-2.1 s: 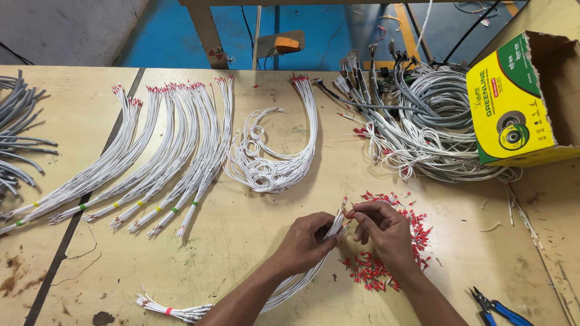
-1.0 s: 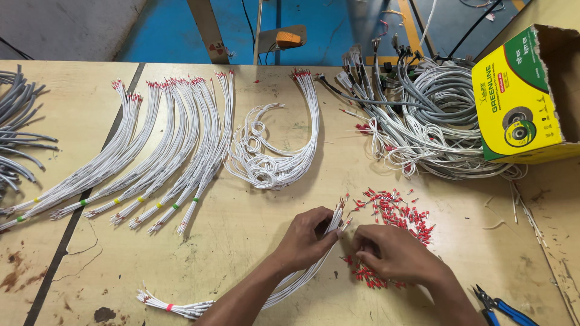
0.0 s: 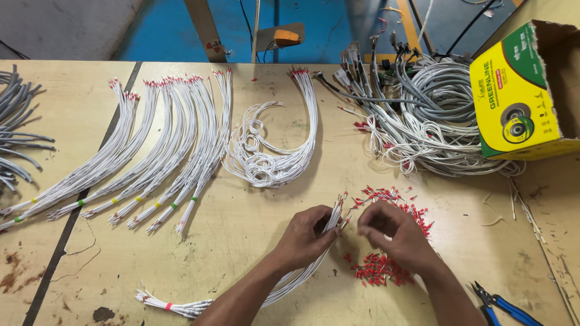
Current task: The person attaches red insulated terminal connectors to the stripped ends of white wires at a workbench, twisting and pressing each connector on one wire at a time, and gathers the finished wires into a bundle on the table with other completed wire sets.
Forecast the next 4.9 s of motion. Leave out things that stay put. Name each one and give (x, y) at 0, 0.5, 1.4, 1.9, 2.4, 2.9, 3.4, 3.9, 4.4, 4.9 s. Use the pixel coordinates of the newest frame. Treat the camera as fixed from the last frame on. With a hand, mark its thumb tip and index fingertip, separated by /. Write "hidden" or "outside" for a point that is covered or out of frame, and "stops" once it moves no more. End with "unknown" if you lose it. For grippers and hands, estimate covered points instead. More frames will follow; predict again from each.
right hand: (360, 230)/(360, 224) (362, 210)/(360, 206) (359, 216)/(357, 210) (355, 218)/(352, 212) (359, 221)/(361, 217) (355, 222)/(354, 211) (354, 264)/(354, 253) (356, 262)/(352, 253) (359, 218)/(356, 212) (357, 214)/(357, 208)

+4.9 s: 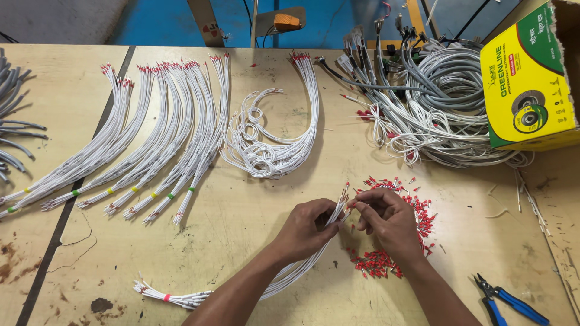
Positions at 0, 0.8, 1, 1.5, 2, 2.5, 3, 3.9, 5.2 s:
right hand: (358, 205)/(358, 198) (357, 208)/(355, 202) (358, 208)/(356, 203) (352, 213)/(351, 204) (363, 242)/(364, 230) (362, 211)/(362, 204) (363, 205)/(360, 198) (364, 205)/(360, 199) (362, 207)/(357, 203)

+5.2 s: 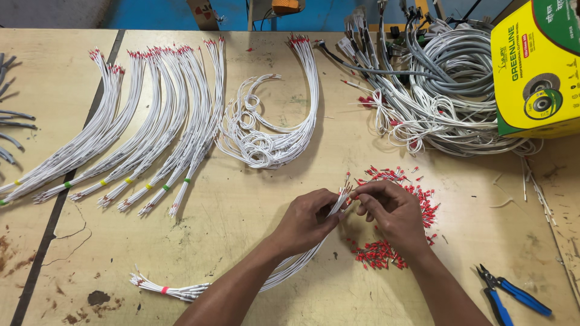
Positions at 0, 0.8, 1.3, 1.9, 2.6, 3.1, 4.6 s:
right hand: (362, 197)/(358, 192) (357, 201)/(356, 190) (373, 231)/(382, 227) (367, 202)/(369, 196) (368, 191)/(364, 185) (368, 191)/(364, 185) (358, 199)/(356, 196)

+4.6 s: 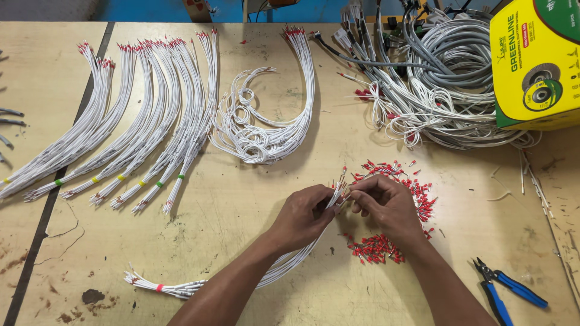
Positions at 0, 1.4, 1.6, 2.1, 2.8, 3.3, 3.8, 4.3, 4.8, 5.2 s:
right hand: (355, 194)/(353, 191) (358, 196)/(359, 191) (363, 200)/(365, 196) (365, 203)/(369, 200) (365, 206)/(370, 201) (361, 193)/(360, 186) (356, 191)/(355, 183) (355, 192)/(352, 185) stops

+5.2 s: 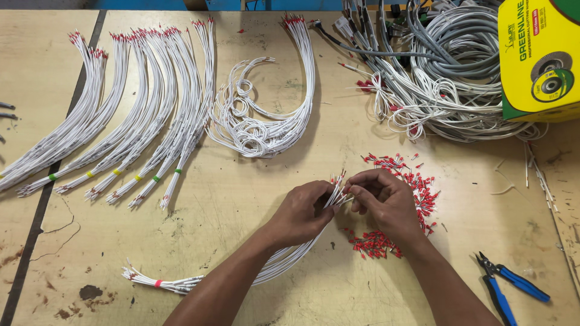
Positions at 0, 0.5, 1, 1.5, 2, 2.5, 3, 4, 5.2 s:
right hand: (355, 189)/(353, 182) (351, 194)/(350, 187) (376, 181)/(374, 177) (373, 204)/(378, 202) (369, 185)/(372, 180) (369, 180)/(364, 171) (366, 182)/(364, 177) (358, 189)/(357, 182) (366, 181)/(375, 181)

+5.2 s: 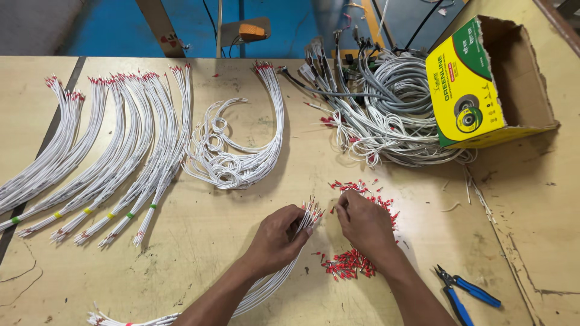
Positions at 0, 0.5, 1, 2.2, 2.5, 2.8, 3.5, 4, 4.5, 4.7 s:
right hand: (337, 207)/(345, 206) (333, 208)/(338, 208) (333, 206)/(327, 200) (329, 211)/(328, 204) (331, 208)/(328, 202) (353, 204)/(356, 200) (338, 214)/(346, 212) (334, 205)/(332, 200) stops

